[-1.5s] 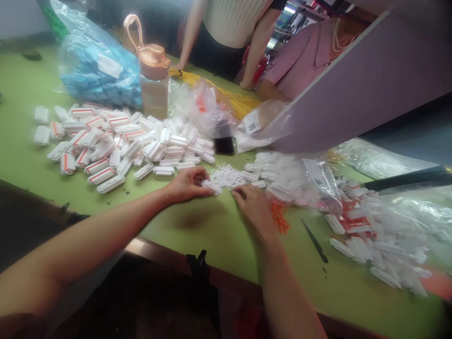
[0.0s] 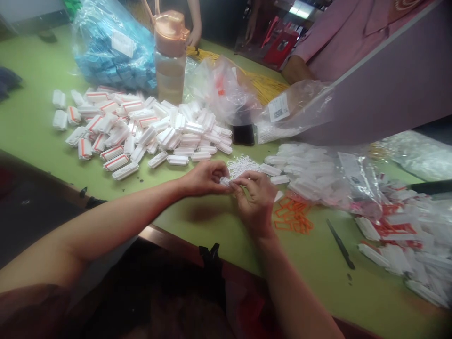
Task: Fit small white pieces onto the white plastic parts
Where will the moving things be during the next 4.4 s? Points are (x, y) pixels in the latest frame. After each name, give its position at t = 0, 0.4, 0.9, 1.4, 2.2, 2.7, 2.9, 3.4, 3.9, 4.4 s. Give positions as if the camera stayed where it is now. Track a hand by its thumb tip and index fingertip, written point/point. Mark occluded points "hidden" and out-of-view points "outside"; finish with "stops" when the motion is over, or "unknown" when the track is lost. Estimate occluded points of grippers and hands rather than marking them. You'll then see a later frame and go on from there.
white oblong plastic part: (225, 182) (224, 177) (229, 177) (229, 178) (226, 179) (226, 174) stops
left hand: (233, 192)/(225, 181) (230, 186)/(223, 176) (231, 185)/(222, 171) (232, 186)/(223, 174) (232, 186)/(223, 175) (231, 182)/(221, 170) stops
right hand: (232, 181)/(229, 183) (232, 184)/(227, 177) (247, 185)/(246, 190) (244, 182)/(242, 187) (238, 183)/(236, 185) (239, 184)/(233, 182) (245, 182)/(238, 176) (238, 182)/(237, 183) (240, 186)/(237, 188) (238, 184)/(237, 188)

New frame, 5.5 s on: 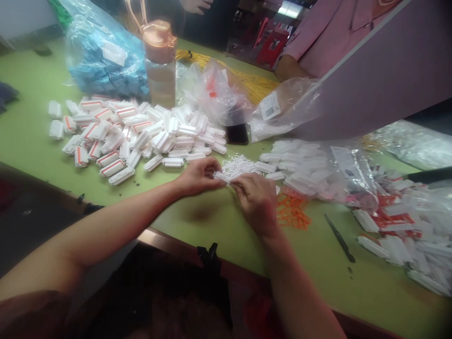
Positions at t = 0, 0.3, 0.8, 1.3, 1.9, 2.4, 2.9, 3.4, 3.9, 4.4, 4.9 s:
white oblong plastic part: (222, 177) (220, 173) (223, 181) (223, 184) (228, 187) (221, 186) (163, 116) hidden hidden hidden hidden
white oblong plastic part: (277, 190) (277, 190) (277, 190) (277, 190) (277, 190) (277, 190) (271, 192) (255, 187) (238, 182) (236, 178) (235, 178)
left hand: (227, 185)/(219, 174) (225, 180)/(216, 169) (228, 189)/(221, 178) (229, 193)/(222, 181) (232, 197)/(226, 188) (234, 198)/(230, 181) (174, 116)/(173, 109) (235, 190)/(239, 157) (235, 193)/(236, 178) (234, 187)/(236, 168) (234, 183)/(235, 171)
right hand: (234, 183)/(230, 183) (232, 185)/(225, 178) (233, 181)/(224, 179) (230, 181)/(221, 180) (223, 183)/(217, 181) (229, 182)/(220, 177) (270, 185)/(270, 185) (260, 178)/(256, 167) (254, 174)/(246, 183) (240, 184)/(240, 173) (252, 180)/(243, 176)

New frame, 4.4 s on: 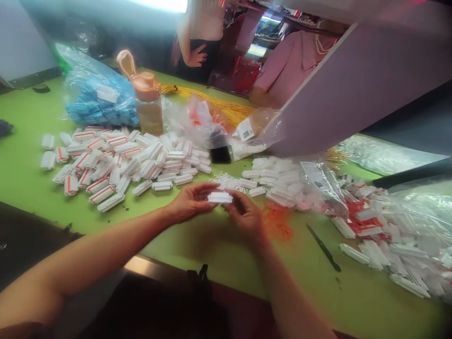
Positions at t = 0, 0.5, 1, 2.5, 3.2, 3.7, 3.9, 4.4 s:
white oblong plastic part: (220, 198) (218, 197) (211, 185) (212, 193) stops
left hand: (217, 207)/(220, 188) (218, 203)/(219, 191) (211, 190)/(209, 181) (213, 198)/(214, 192) stops
right hand: (224, 203)/(224, 192) (234, 199)/(227, 195) (229, 197)/(226, 188) (225, 192)/(225, 195) (223, 199)/(219, 198) (236, 200)/(234, 205) (234, 208)/(235, 212) (235, 205)/(235, 210)

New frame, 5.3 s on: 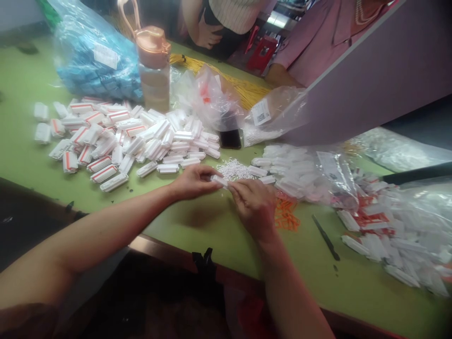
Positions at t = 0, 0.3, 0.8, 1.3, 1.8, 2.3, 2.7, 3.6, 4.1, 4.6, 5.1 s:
white oblong plastic part: (220, 181) (220, 175) (221, 177) (221, 183) (221, 178) (219, 172) (218, 170) (218, 171) (220, 182) (219, 181) (215, 166)
left hand: (222, 187)/(223, 180) (221, 180)/(221, 173) (222, 182)/(221, 175) (223, 189)/(224, 183) (223, 183)/(222, 176) (221, 177)/(220, 170) (220, 176)/(219, 168) (221, 178)/(220, 169) (223, 188)/(223, 181) (222, 187)/(223, 181) (219, 172)/(217, 164)
right hand: (230, 186)/(227, 184) (234, 187)/(229, 182) (235, 184)/(233, 187) (232, 182)/(228, 183) (236, 186)/(230, 175) (238, 182)/(230, 177) (224, 184)/(223, 186) (227, 189)/(226, 191) (232, 183)/(231, 185) (227, 187)/(223, 184) (222, 184)/(220, 185)

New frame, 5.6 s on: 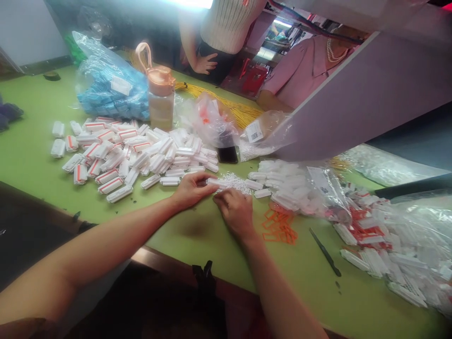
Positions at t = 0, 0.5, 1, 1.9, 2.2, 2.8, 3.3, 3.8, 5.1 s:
white oblong plastic part: (218, 183) (221, 192) (218, 195) (218, 188) (220, 192) (220, 200) (220, 200) (218, 198) (216, 186)
left hand: (219, 188)/(218, 180) (222, 199)/(221, 190) (223, 202)/(217, 194) (220, 194)/(213, 185) (221, 197)/(214, 188) (225, 208)/(218, 197) (226, 208)/(218, 198) (225, 207)/(219, 198) (220, 191)/(212, 183)
right hand: (215, 197)/(216, 198) (234, 192)/(231, 195) (226, 194)/(223, 195) (237, 205)/(236, 208) (241, 197)/(239, 198) (230, 198)/(225, 201) (231, 198)/(227, 202) (229, 198)/(225, 203) (233, 204)/(231, 206)

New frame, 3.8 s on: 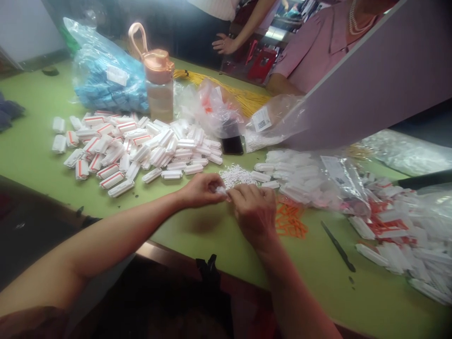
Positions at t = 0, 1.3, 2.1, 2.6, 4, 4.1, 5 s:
white oblong plastic part: (222, 191) (220, 179) (222, 182) (225, 195) (225, 186) (225, 186) (221, 193)
left hand: (229, 201)/(222, 191) (223, 184)/(215, 176) (224, 188)/(216, 179) (227, 202)/(223, 192) (225, 192)/(219, 182) (225, 192)/(219, 182) (227, 202)/(223, 193)

